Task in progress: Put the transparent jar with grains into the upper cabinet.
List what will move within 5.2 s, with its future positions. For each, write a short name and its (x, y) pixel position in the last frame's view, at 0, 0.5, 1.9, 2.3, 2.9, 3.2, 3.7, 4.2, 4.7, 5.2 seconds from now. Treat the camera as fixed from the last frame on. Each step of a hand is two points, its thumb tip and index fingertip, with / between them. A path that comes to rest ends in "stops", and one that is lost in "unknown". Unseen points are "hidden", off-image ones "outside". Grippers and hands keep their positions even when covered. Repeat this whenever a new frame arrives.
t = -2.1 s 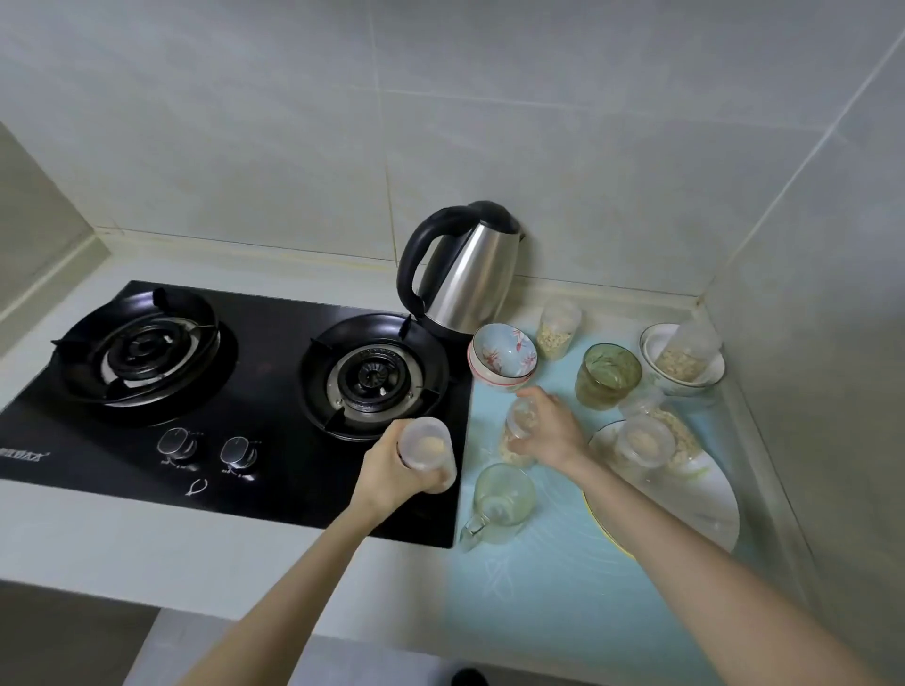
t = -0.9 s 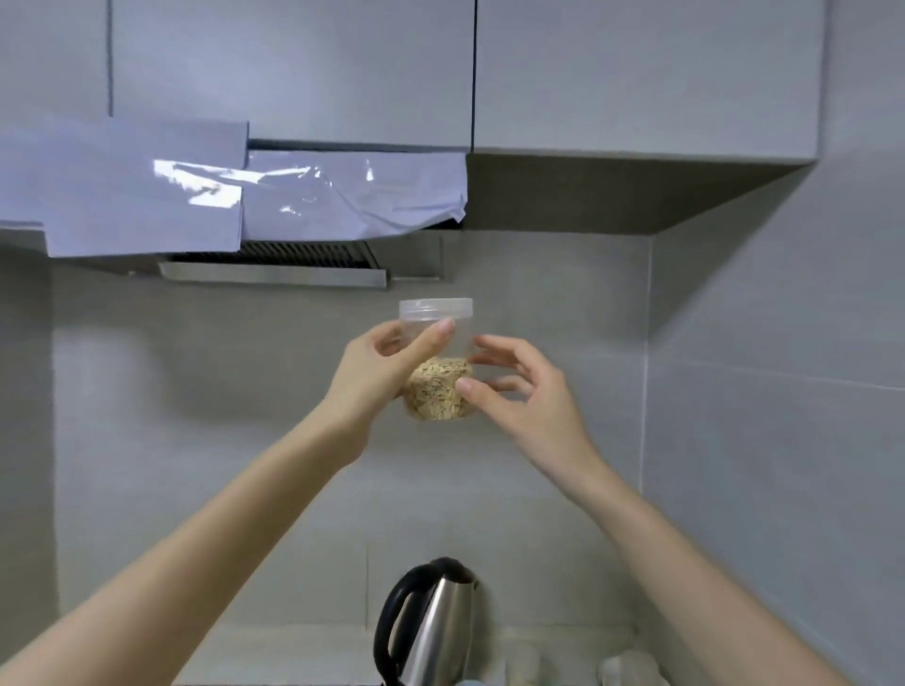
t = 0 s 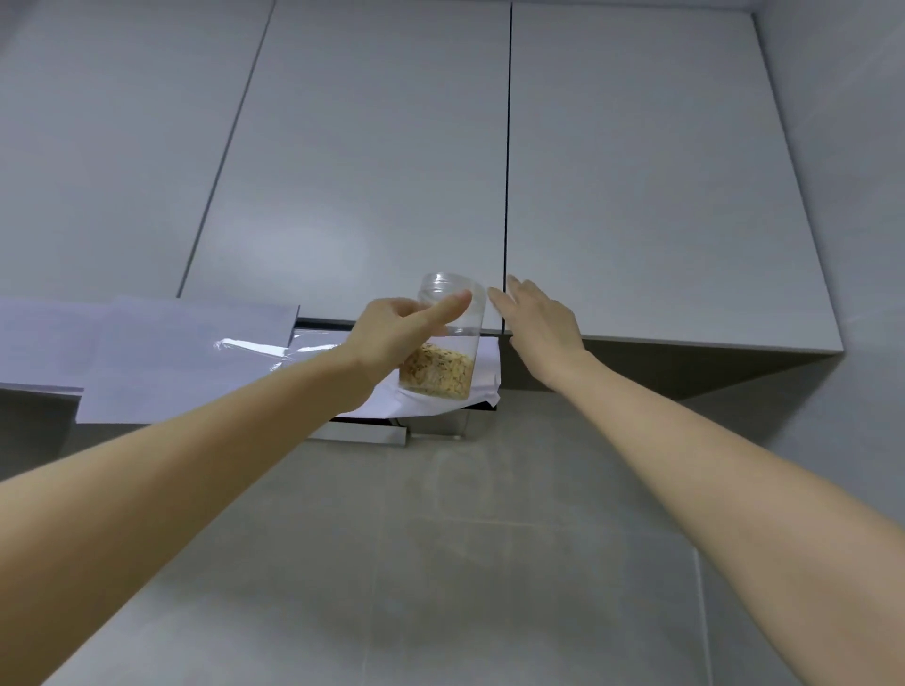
clear lidded jar of oats: (443, 337) (434, 323) outside outside (853, 235) (710, 272) (714, 284) (721, 301) (731, 310) hidden
light grey cabinet door: (658, 177) (653, 181) outside outside outside outside outside outside outside hidden
left hand: (465, 291)/(452, 316) (459, 275)/(440, 297) outside outside outside/(823, 221) (657, 243)/(648, 265) (609, 353)/(607, 325) (609, 340)/(599, 328) (608, 368)/(611, 340) (566, 628)/(564, 583)
right hand: (529, 341)/(499, 285) (539, 327)/(501, 283) outside outside (881, 241)/(809, 269) (712, 289)/(699, 306) (697, 295)/(714, 298) (707, 321)/(741, 322) (702, 338)/(714, 309) (642, 616)/(635, 572)

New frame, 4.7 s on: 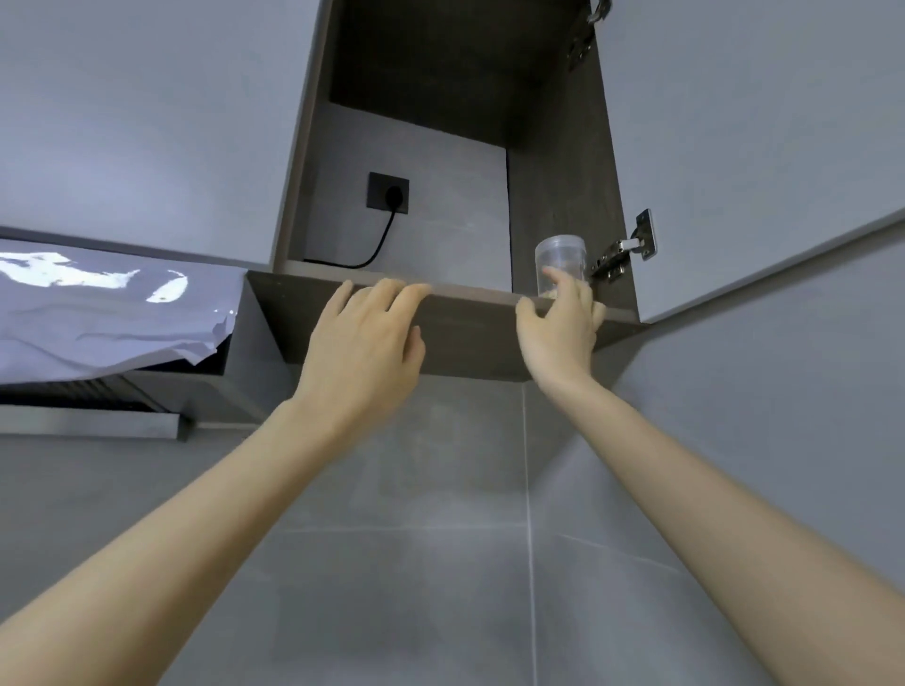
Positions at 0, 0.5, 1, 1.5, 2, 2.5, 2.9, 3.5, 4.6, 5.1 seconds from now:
clear lidded jar of oats: hidden hidden hidden outside outside outside outside outside outside (460, 276)
clear lidded jar of oats: hidden hidden outside outside outside outside outside outside outside (556, 313)
left hand: (412, 325)/(420, 290) outside/(319, 632) outside unknown
right hand: (530, 297)/(546, 266) (421, 664)/(421, 599) outside outside outside outside outside outside (501, 647)/(550, 563) (521, 275)/(548, 277)

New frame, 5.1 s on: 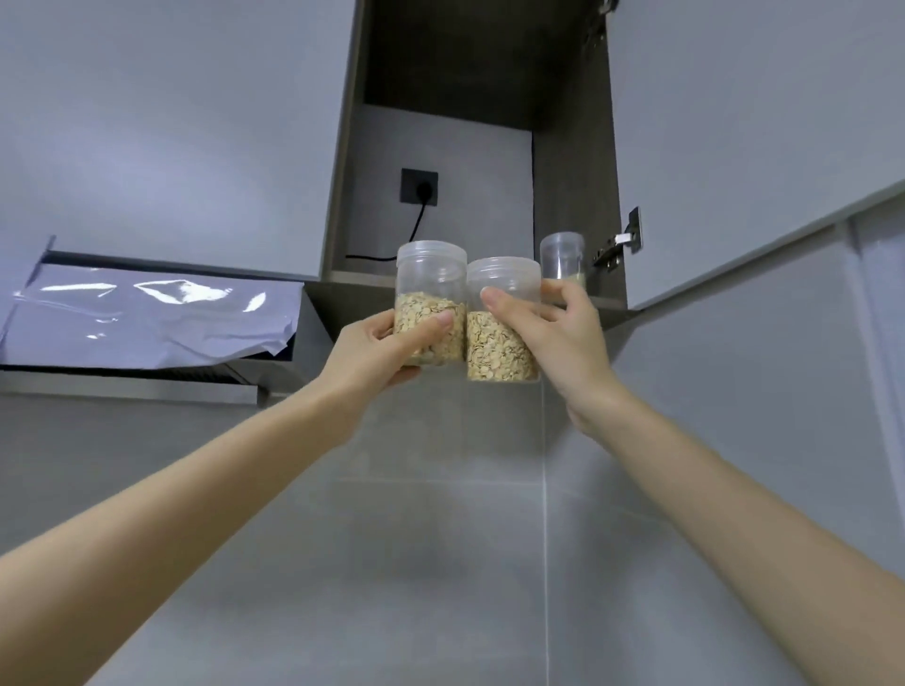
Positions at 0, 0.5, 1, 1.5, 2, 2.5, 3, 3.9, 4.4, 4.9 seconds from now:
clear lidded jar of oats: (430, 303) (458, 214) (470, 239) (491, 234) (485, 255) (498, 260) (498, 274) hidden hidden hidden
clear lidded jar of oats: (502, 320) (515, 225) (520, 242) (527, 245) (525, 259) (530, 274) (530, 274) hidden hidden hidden
left hand: (450, 321)/(445, 320) (475, 210)/(464, 230) (487, 243)/(451, 242) (491, 252)/(463, 208) (497, 272)/(497, 248) (504, 269)/(495, 278) (479, 348)/(489, 314) outside outside outside
right hand: (479, 294)/(517, 285) (495, 187)/(511, 206) (513, 215)/(550, 203) (512, 263)/(517, 223) (523, 272)/(517, 253) (544, 273)/(545, 300) (540, 337)/(528, 309) outside outside outside

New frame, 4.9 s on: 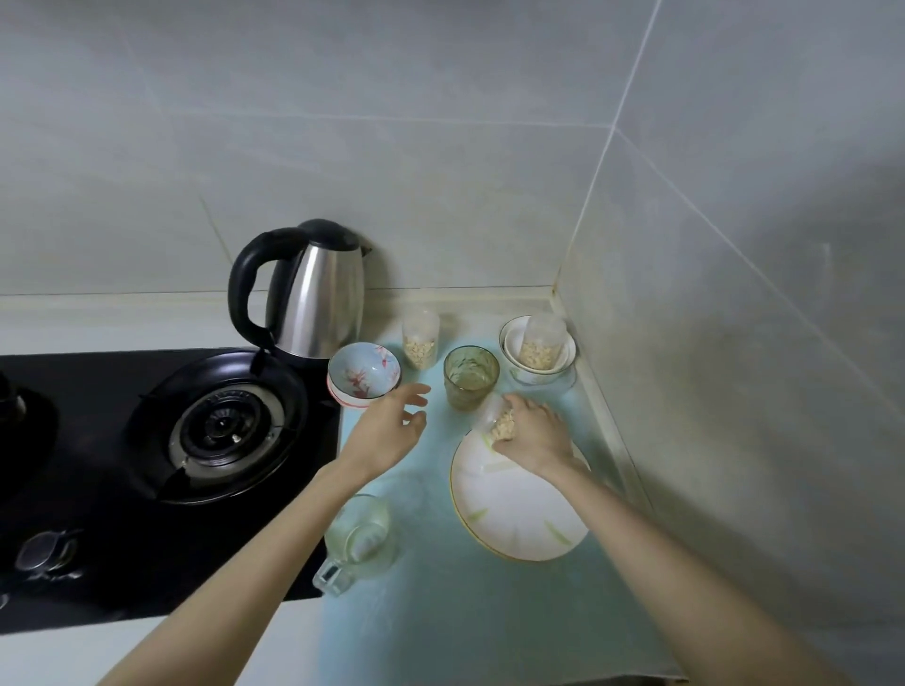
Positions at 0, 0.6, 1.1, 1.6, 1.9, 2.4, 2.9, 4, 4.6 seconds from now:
clear lidded jar of oats: (498, 420) (466, 421) (389, 398) (312, 334) (302, 328) (282, 291) (178, 132) hidden hidden
clear lidded jar of oats: (420, 339) (420, 339) (420, 339) (416, 334) (417, 335) (397, 279) (361, 152) hidden hidden
left hand: (421, 413)/(429, 388) (466, 475)/(458, 391) (408, 428)/(382, 373) (330, 358)/(297, 315) (320, 350)/(286, 307) (309, 315)/(267, 267) (268, 187)/(200, 82) unknown
right hand: (498, 442)/(507, 399) (466, 423)/(464, 398) (432, 361)/(421, 353) (404, 345)/(414, 302) (414, 347)/(412, 310) (380, 293)/(408, 230) (333, 126)/(398, 66) unknown

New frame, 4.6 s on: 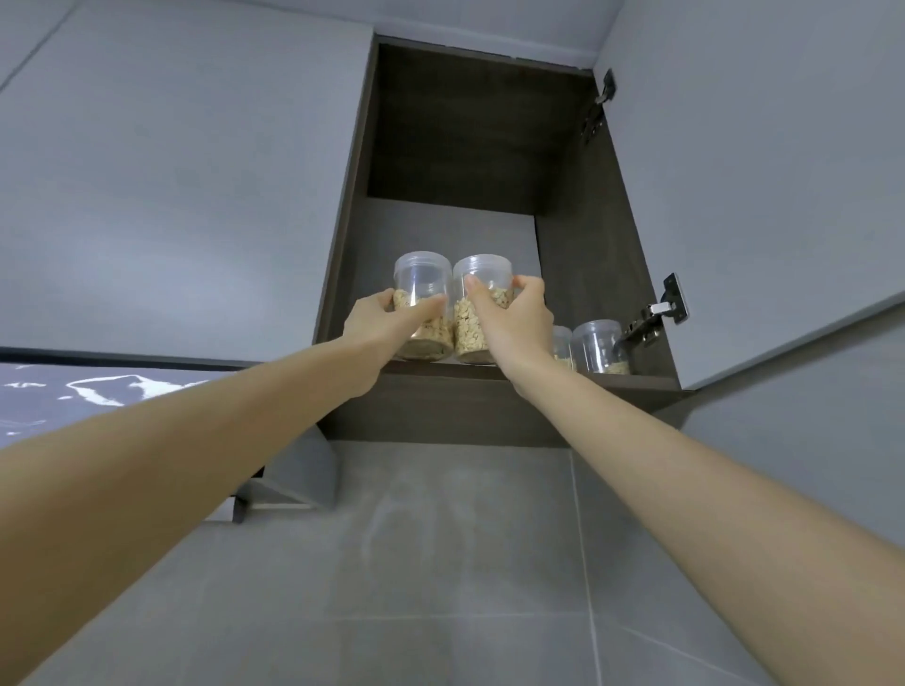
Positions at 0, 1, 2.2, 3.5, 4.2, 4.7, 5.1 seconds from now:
clear lidded jar of oats: (423, 304) (428, 327) hidden hidden hidden hidden (420, 338)
clear lidded jar of oats: (482, 307) (476, 330) hidden hidden hidden hidden (471, 335)
left hand: (445, 297)/(428, 302) (435, 343)/(432, 329) outside outside outside outside outside
right hand: (473, 274)/(505, 280) (474, 349)/(472, 317) outside outside outside outside outside

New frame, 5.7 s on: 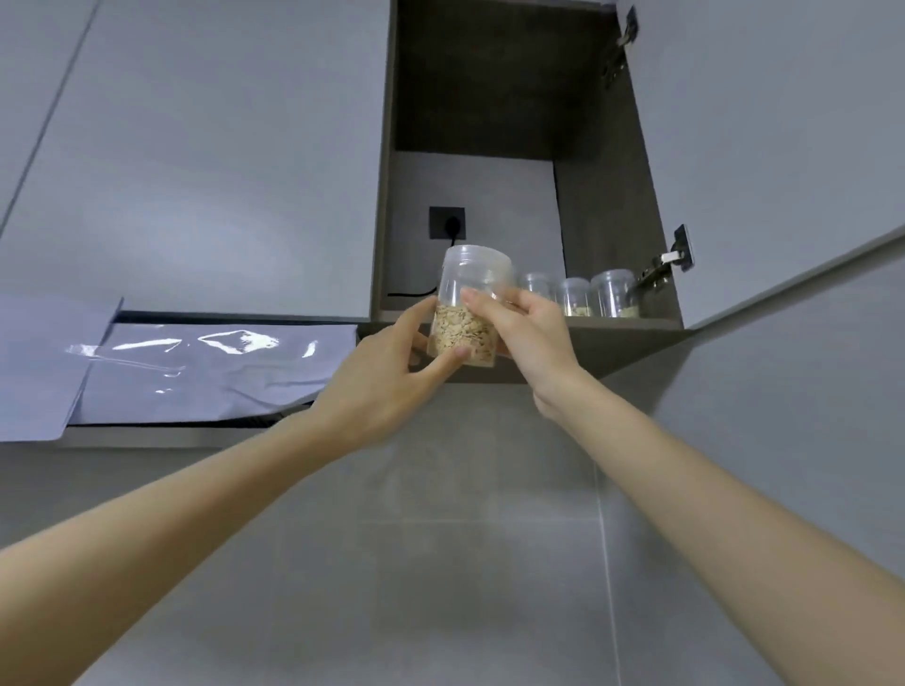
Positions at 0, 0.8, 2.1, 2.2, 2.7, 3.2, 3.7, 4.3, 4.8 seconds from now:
clear lidded jar of oats: (471, 306) (435, 273) (420, 289) (420, 289) (420, 289) (420, 289) (420, 289) hidden hidden
light grey cabinet door: (778, 134) (778, 134) (778, 134) (778, 134) (778, 134) (778, 134) outside (628, 4) (539, 127)
left hand: (466, 344)/(448, 291) (374, 331)/(374, 290) (372, 347)/(373, 301) (377, 349)/(382, 301) (524, 282)/(525, 211) outside outside (539, 157)/outside (359, 309)/(369, 242)
right hand: (461, 292)/(474, 291) (421, 264)/(455, 257) (467, 323)/(465, 283) (481, 326)/(478, 285) (637, 226)/(626, 175) outside outside (661, 141)/(630, 45) (458, 324)/(433, 263)

